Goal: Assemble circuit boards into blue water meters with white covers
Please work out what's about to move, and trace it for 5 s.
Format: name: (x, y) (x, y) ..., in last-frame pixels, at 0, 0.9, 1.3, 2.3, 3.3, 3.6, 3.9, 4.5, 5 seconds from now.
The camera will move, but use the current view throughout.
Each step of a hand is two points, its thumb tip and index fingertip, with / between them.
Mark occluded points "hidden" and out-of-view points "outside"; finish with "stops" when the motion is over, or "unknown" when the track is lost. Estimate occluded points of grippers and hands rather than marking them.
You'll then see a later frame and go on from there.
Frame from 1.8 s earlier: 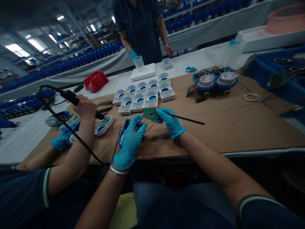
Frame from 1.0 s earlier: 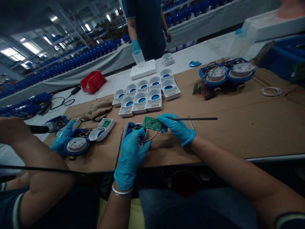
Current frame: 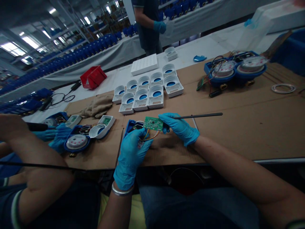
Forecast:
long black rod tool: (196, 116) (197, 118) (199, 121) (187, 131) (191, 130) (189, 133) (185, 136) (191, 132) (199, 122)
left hand: (149, 139)/(144, 132) (149, 140)/(145, 132) (151, 141)/(145, 132) (146, 126)/(145, 125) (145, 126)/(143, 127) (146, 127)/(143, 128) (148, 128)/(144, 129) (148, 131)/(144, 130) (150, 130)/(144, 130)
right hand: (159, 115)/(162, 127) (159, 116)/(162, 127) (159, 116)/(164, 126) (160, 124)/(158, 128) (159, 122)/(158, 128) (158, 125)/(157, 130) (157, 128)/(155, 131) (159, 124)/(159, 130) (160, 120)/(162, 128)

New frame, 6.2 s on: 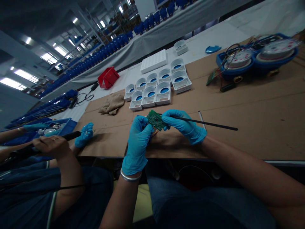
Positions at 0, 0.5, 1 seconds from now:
long black rod tool: (202, 122) (201, 115) (201, 116)
left hand: (154, 123)/(150, 124) (154, 128)/(149, 120) (150, 129)/(144, 117)

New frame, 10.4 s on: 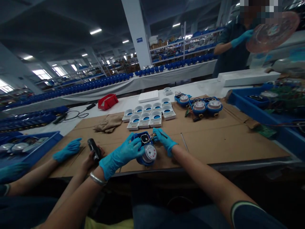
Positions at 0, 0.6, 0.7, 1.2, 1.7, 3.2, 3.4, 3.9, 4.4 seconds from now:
green circuit board: (158, 132) (150, 134) (149, 135) (145, 134) (141, 134) (127, 138) (127, 138) (130, 136) (139, 136)
long black rod tool: (166, 137) (159, 148) (156, 149) (158, 155) (161, 149) (157, 153) (173, 143) stops
blue water meter: (147, 149) (133, 149) stops
left hand: (140, 146)/(143, 149) (127, 145)/(133, 142) (128, 145)/(133, 142) (144, 137)/(146, 137) (141, 135)/(144, 137) (124, 140)/(127, 141) (124, 139)/(126, 142) (128, 146)/(126, 142) (136, 137)/(137, 136)
right hand: (155, 129)/(154, 133) (150, 142)/(149, 142) (148, 145)/(147, 144) (146, 146)/(143, 145) (153, 139)/(149, 137) (149, 139)/(147, 135) (166, 137)/(165, 133) (171, 135)/(168, 133) (171, 135)/(167, 132)

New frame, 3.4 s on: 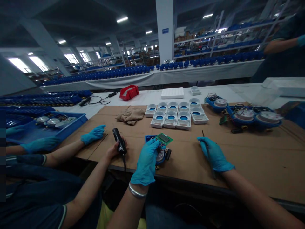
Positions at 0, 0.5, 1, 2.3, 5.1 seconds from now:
green circuit board: (164, 139) (166, 136) (172, 137) (168, 144) (167, 141)
long black rod tool: (208, 153) (209, 151) (214, 148) (227, 165) (221, 156)
left hand: (161, 139)/(161, 143) (166, 148)/(161, 143) (171, 138)/(168, 136) (166, 145)/(165, 138) (164, 143)/(167, 137)
right hand: (200, 144)/(197, 139) (205, 143)/(200, 139) (204, 142)/(200, 138) (202, 138)/(195, 133) (188, 140)/(184, 140)

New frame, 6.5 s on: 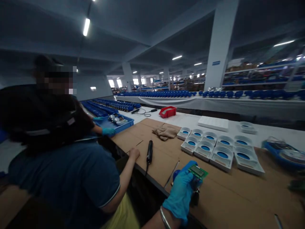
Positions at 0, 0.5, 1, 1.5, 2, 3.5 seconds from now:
green circuit board: (198, 172) (197, 173) (200, 173) (205, 176) stops
left hand: (198, 169)/(199, 166) (195, 174)/(196, 167) (200, 175)/(197, 165) (206, 179)/(202, 167) (203, 176)/(203, 168) (205, 178)/(202, 167)

